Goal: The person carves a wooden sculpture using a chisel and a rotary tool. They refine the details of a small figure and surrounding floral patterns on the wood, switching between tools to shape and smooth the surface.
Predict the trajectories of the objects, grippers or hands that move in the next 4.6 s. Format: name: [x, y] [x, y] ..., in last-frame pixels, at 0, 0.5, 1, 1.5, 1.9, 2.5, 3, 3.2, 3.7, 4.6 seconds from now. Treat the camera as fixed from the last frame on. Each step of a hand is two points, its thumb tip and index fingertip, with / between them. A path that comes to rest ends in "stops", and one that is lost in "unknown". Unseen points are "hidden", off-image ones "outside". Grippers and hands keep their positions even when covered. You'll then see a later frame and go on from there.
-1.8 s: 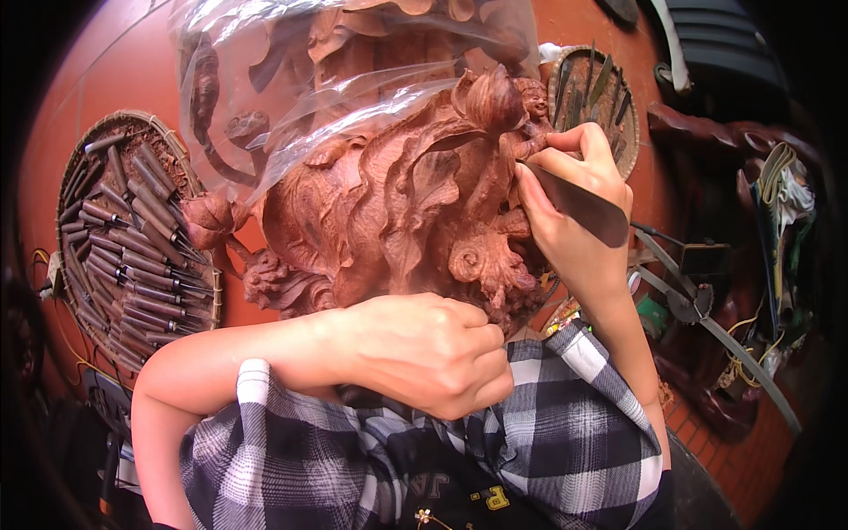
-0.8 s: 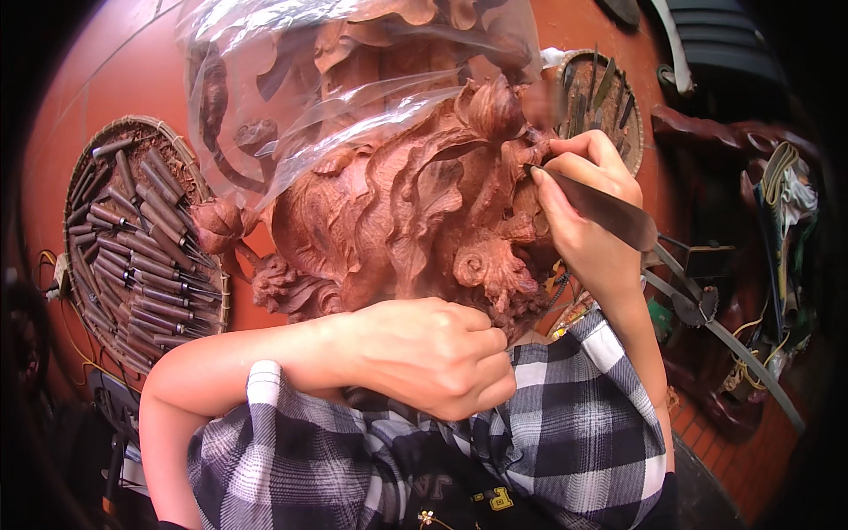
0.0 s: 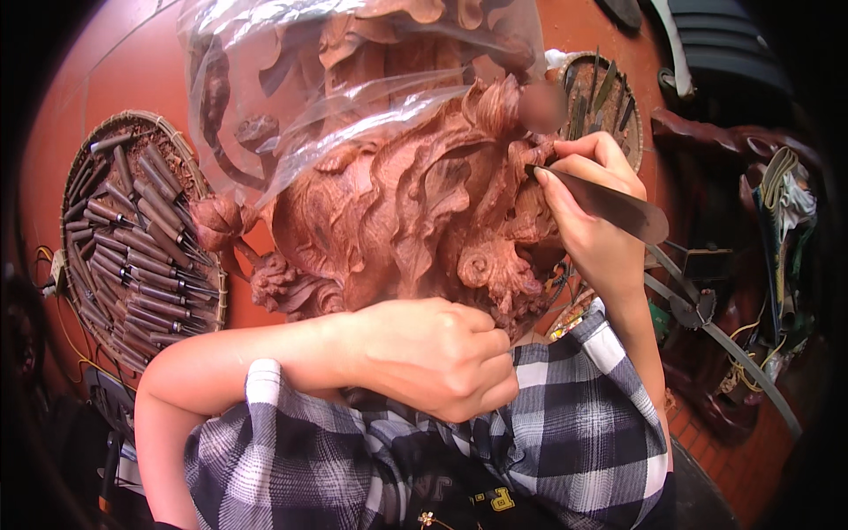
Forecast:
short flat steel carving blade: [604, 204] [621, 227] [600, 226] [589, 220] [601, 221] [588, 227] [598, 221] [593, 209] [584, 214] [577, 243]
left hand: [477, 385]/[470, 370] [470, 381]/[473, 369] [468, 381]/[474, 367] [474, 377]/[484, 368] [471, 373]/[487, 367] [475, 373]/[488, 368] [476, 370]/[487, 366] stops
right hand: [548, 173]/[553, 173] [570, 187]/[569, 185] [547, 181]/[552, 189] [543, 177]/[548, 185] [545, 172]/[550, 177] [542, 179]/[549, 182] [542, 180]/[550, 182] [542, 177]/[547, 179] [540, 178]/[548, 185] [535, 212]/[541, 206]

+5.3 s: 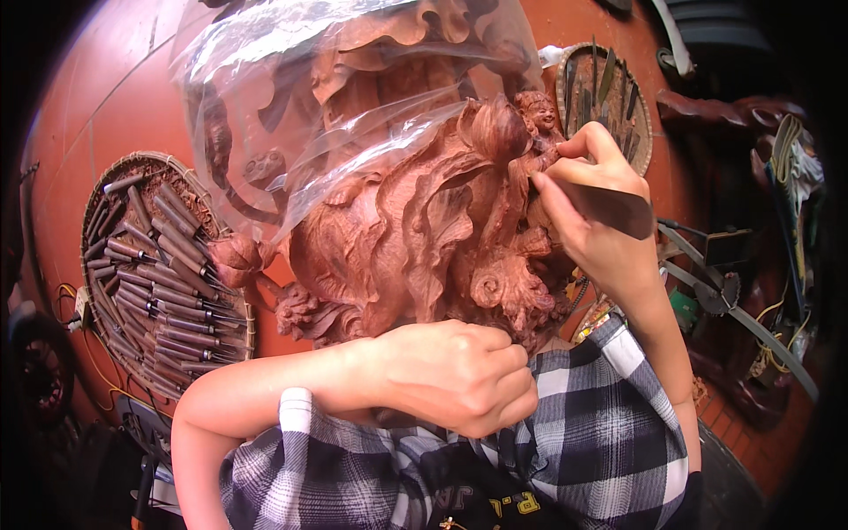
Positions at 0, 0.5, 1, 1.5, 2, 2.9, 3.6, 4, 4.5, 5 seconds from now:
short flat steel carving blade: [598, 205] [583, 217] [649, 262] [628, 212] [610, 227] [575, 241] [583, 226] [687, 200] [641, 153] [586, 170]
left hand: [497, 389]/[507, 379] [489, 388]/[507, 373] [479, 389]/[498, 373] [482, 393]/[500, 377] [490, 392]/[505, 381] [489, 387]/[505, 377] [486, 389]/[496, 377] [451, 398]/[474, 377] [447, 373]/[458, 365] [423, 367]/[442, 357]
right hand: [541, 181]/[546, 181] [531, 188]/[544, 189] [603, 215]/[615, 222] [574, 184]/[578, 177] [552, 194]/[560, 192] [535, 206]/[542, 202] [538, 188]/[556, 197] [627, 182]/[644, 185] [634, 158]/[632, 160] [579, 175]/[583, 180]

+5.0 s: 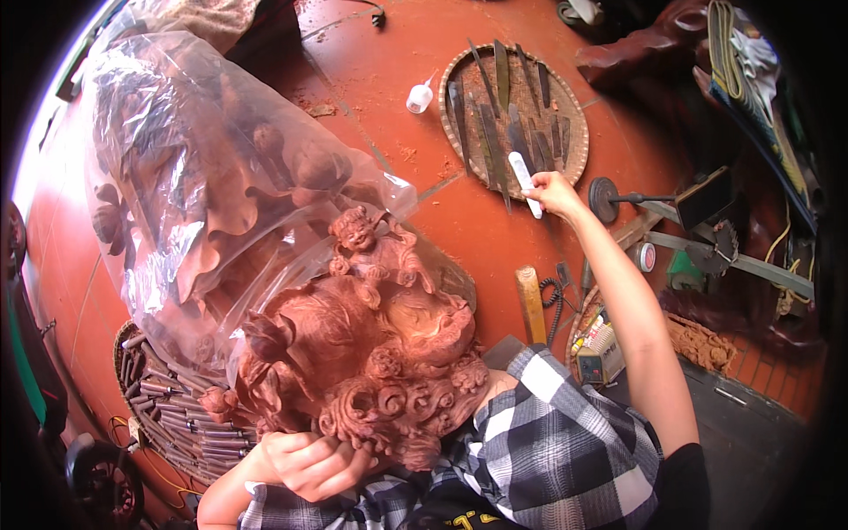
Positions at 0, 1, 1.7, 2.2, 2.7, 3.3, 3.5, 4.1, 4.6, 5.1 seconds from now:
long dark steel carving blade: [519, 143] [428, 207] [321, 195] [309, 215] [304, 233] [307, 241] [419, 134] [531, 161] [525, 170] [525, 170]
left hand: [358, 454]/[365, 448] [375, 448]/[378, 442] [373, 435]/[381, 428] [370, 435]/[378, 427] [367, 438]/[370, 429] [367, 435]/[373, 428] [359, 443]/[368, 431] [337, 507]/[344, 488] [349, 506]/[357, 479] [359, 495]/[366, 474]
right hand: [519, 192]/[525, 195] [368, 229]/[383, 248] [343, 232]/[354, 215] [348, 241]/[367, 221] [350, 248]/[361, 225] [338, 251]/[361, 227] [404, 149]/[400, 176] [536, 186]/[551, 180] [534, 184]/[547, 177] [567, 245]/[588, 245]

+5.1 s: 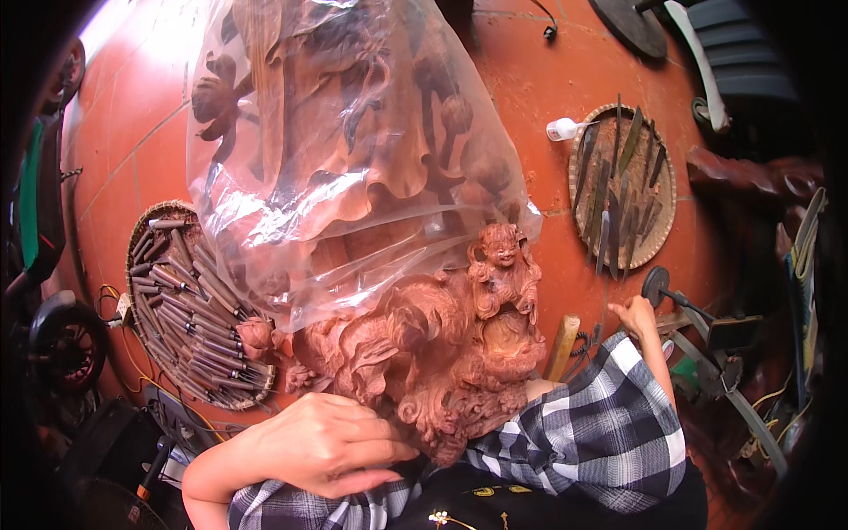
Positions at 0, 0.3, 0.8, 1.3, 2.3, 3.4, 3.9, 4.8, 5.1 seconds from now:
olive-green corded rotary tool: [621, 329] [621, 329] [621, 329] [618, 321] [598, 378] [501, 449] [462, 436] [373, 255] [356, 270]
left hand: [392, 475]/[410, 458] [394, 463]/[413, 447] [387, 446]/[408, 428] [367, 443]/[385, 424] [399, 451]/[416, 430] [438, 473]/[448, 426] [386, 395]/[413, 374] [336, 280]/[374, 205] [343, 298]/[378, 199]
right hand: [609, 307]/[626, 315] [606, 339]/[619, 349] [609, 328]/[621, 334] [596, 317]/[608, 326] [601, 378]/[578, 338] [533, 439]/[499, 381] [558, 376]/[564, 344] [559, 402]/[557, 422] [563, 397]/[555, 412]

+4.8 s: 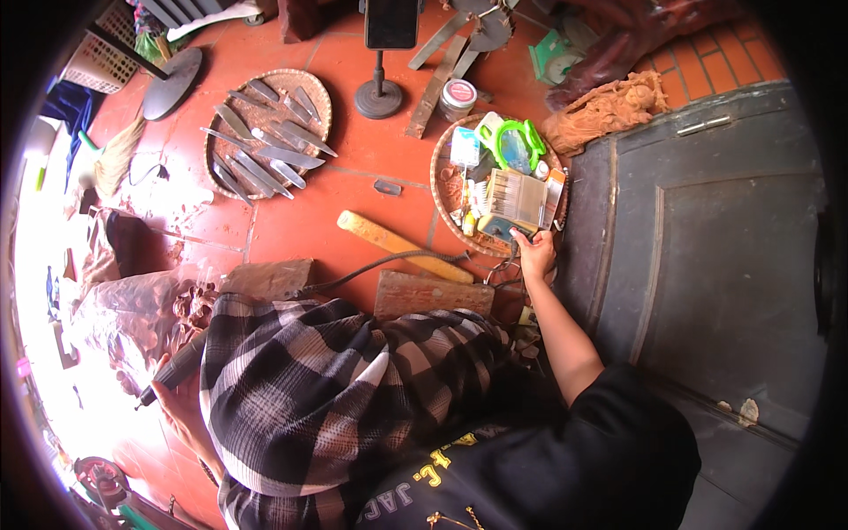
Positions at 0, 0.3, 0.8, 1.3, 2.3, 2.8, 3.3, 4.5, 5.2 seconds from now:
olive-green corded rotary tool: [179, 366] [176, 376] [134, 260] [186, 316] [186, 294] [187, 303] stops
left hand: [143, 386]/[149, 358] [140, 388]/[143, 358] [83, 331]/[109, 287] [169, 316]/[209, 317] [216, 361]/[198, 305] [219, 363]/[203, 314] [235, 372]/[200, 320] [226, 365]/[196, 315] [226, 365]/[193, 312]
right hand: [512, 231]/[536, 242] [512, 223]/[530, 237] [297, 203]/[297, 213] [206, 337]/[154, 327] [212, 314]/[188, 303] [203, 323]/[194, 306] stops

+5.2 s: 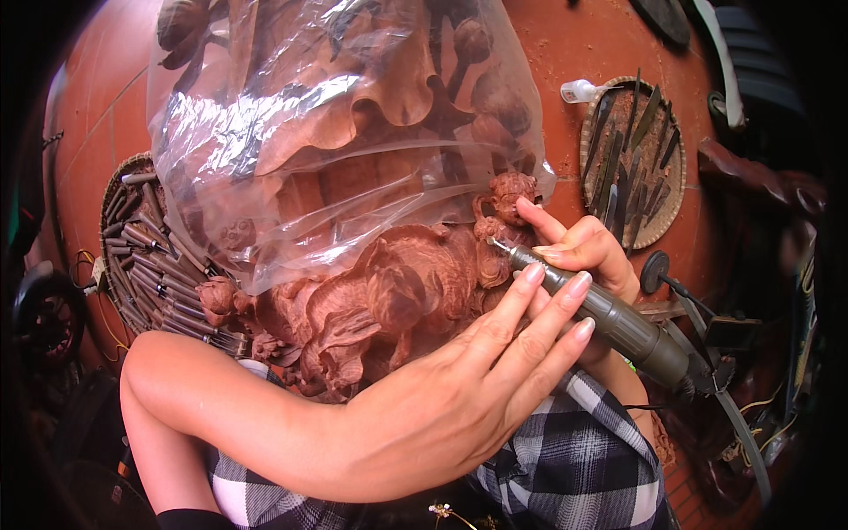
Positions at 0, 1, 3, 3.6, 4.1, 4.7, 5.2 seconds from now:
olive-green corded rotary tool: [600, 314] [611, 307] [606, 300] [610, 296] [610, 293] [609, 285] [608, 281]
left hand: [505, 406]/[580, 323] [511, 406]/[583, 315] [506, 412]/[581, 321] [508, 411]/[587, 313] [508, 411]/[587, 312] [506, 402]/[582, 303] [504, 400]/[586, 302]
right hand: [519, 281]/[546, 266] [533, 275]/[553, 257] [534, 281]/[557, 261] [538, 282]/[557, 255] [538, 284]/[556, 252] [538, 265]/[558, 244] [543, 262]/[558, 241]

